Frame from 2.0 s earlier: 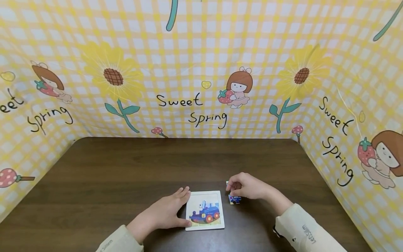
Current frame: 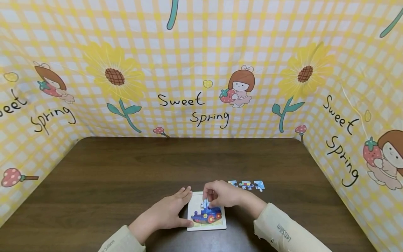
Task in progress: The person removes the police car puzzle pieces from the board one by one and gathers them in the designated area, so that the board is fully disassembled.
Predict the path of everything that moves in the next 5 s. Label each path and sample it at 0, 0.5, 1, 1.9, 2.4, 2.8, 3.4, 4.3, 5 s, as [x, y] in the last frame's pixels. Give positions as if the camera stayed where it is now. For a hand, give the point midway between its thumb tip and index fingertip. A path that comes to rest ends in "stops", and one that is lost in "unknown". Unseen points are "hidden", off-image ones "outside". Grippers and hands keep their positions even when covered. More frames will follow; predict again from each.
blue puzzle piece with white window and yellow badge: [206, 208] [206, 208] [209, 205] [228, 200] [243, 196] [250, 196] [252, 198] [251, 201] [251, 201]
right hand: [200, 202] [200, 201] [203, 200] [220, 192] [236, 190] [242, 190] [244, 191] [231, 192] [207, 203]

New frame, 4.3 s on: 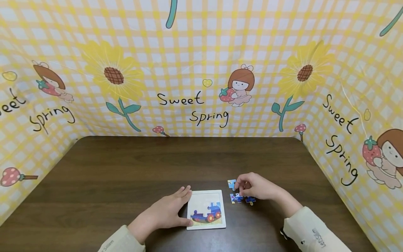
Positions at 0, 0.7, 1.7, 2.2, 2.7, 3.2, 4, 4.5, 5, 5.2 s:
blue puzzle piece with car rear and sky: [215, 207] [215, 207] [215, 207] [214, 207] [215, 206] [216, 205] [232, 200] [244, 197] [258, 195] [261, 196]
right hand: [231, 191] [206, 202] [208, 206] [207, 207] [207, 204] [208, 202] [224, 197] [236, 194] [249, 191] [252, 193]

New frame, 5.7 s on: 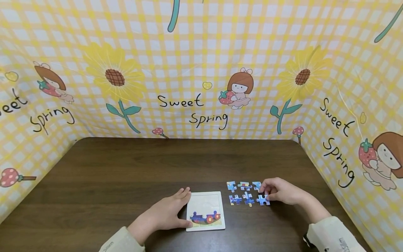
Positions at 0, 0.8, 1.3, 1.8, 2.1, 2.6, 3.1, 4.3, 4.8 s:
corner puzzle piece with car front: [196, 220] [196, 220] [196, 220] [196, 220] [196, 220] [196, 218] [196, 218] [197, 216] [212, 214]
right hand: [255, 194] [230, 194] [204, 203] [192, 213] [192, 214] [192, 214] [190, 213] [192, 210] [206, 207]

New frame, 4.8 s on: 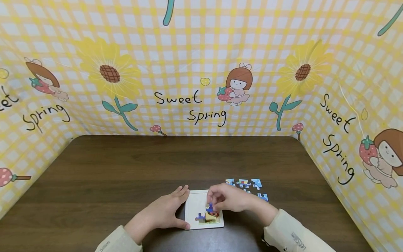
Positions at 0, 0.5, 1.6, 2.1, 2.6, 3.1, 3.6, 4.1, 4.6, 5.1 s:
corner puzzle piece with car front: [211, 213] [228, 211] [238, 215] stops
edge puzzle piece with red wheel: [203, 219] [203, 219] [203, 219] [203, 219] [203, 219] [206, 218] [204, 218] [204, 218] [208, 216] [217, 212]
right hand: [204, 206] [222, 204] [229, 203] [208, 206] [202, 214] [204, 214] [201, 214] [199, 214] [203, 211] [212, 208]

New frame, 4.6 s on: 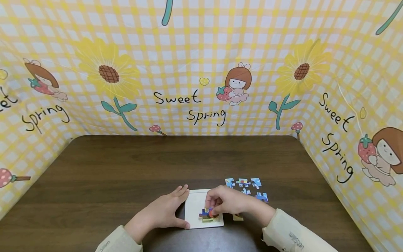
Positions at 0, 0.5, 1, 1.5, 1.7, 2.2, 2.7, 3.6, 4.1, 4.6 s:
edge puzzle piece with red wheel: [208, 215] [216, 212] [229, 209] [244, 208] [249, 208] [254, 212] stops
right hand: [203, 210] [211, 207] [223, 205] [238, 204] [243, 204] [247, 208] [248, 205] [217, 203] [207, 208] [206, 208]

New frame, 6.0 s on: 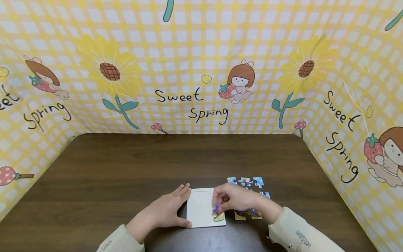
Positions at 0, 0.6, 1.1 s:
corner puzzle piece with red wheel: [218, 213] [231, 203] [248, 203]
right hand: [210, 207] [223, 198] [239, 197]

